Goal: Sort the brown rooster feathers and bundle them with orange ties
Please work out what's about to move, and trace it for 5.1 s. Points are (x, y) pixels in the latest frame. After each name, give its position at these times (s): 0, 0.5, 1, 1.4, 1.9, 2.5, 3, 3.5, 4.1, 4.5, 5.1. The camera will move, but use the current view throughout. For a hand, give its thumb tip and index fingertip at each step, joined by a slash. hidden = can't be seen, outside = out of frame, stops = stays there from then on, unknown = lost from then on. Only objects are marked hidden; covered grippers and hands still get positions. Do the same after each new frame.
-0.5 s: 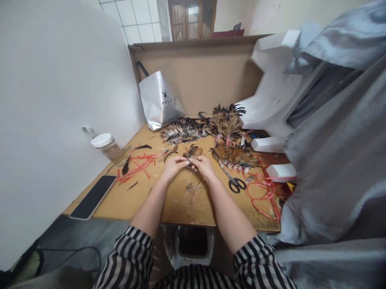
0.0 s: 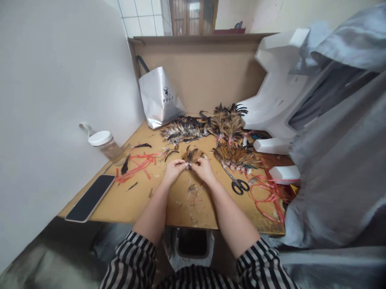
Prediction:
small bunch of brown rooster feathers: (192, 157) (188, 157) (189, 156) (193, 155) (192, 157) (191, 157) (191, 156) (189, 156) (189, 156) (200, 151) hidden
right hand: (190, 164)/(191, 166) (187, 163)/(189, 163) (188, 162)/(188, 162) (191, 160)/(192, 162) (190, 161)/(192, 165) (190, 162)/(193, 167) (189, 162)/(192, 166) (187, 163)/(189, 168) (187, 165)/(188, 167) (199, 158)/(199, 161) unknown

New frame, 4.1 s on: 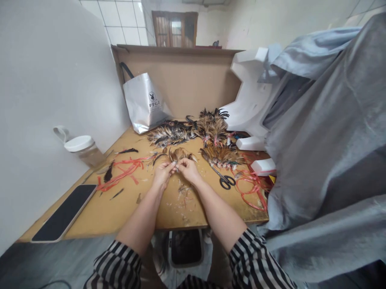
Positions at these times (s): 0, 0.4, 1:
small bunch of brown rooster feathers: (177, 157) (188, 150) hidden
right hand: (176, 165)/(177, 167) (187, 157)/(188, 160) unknown

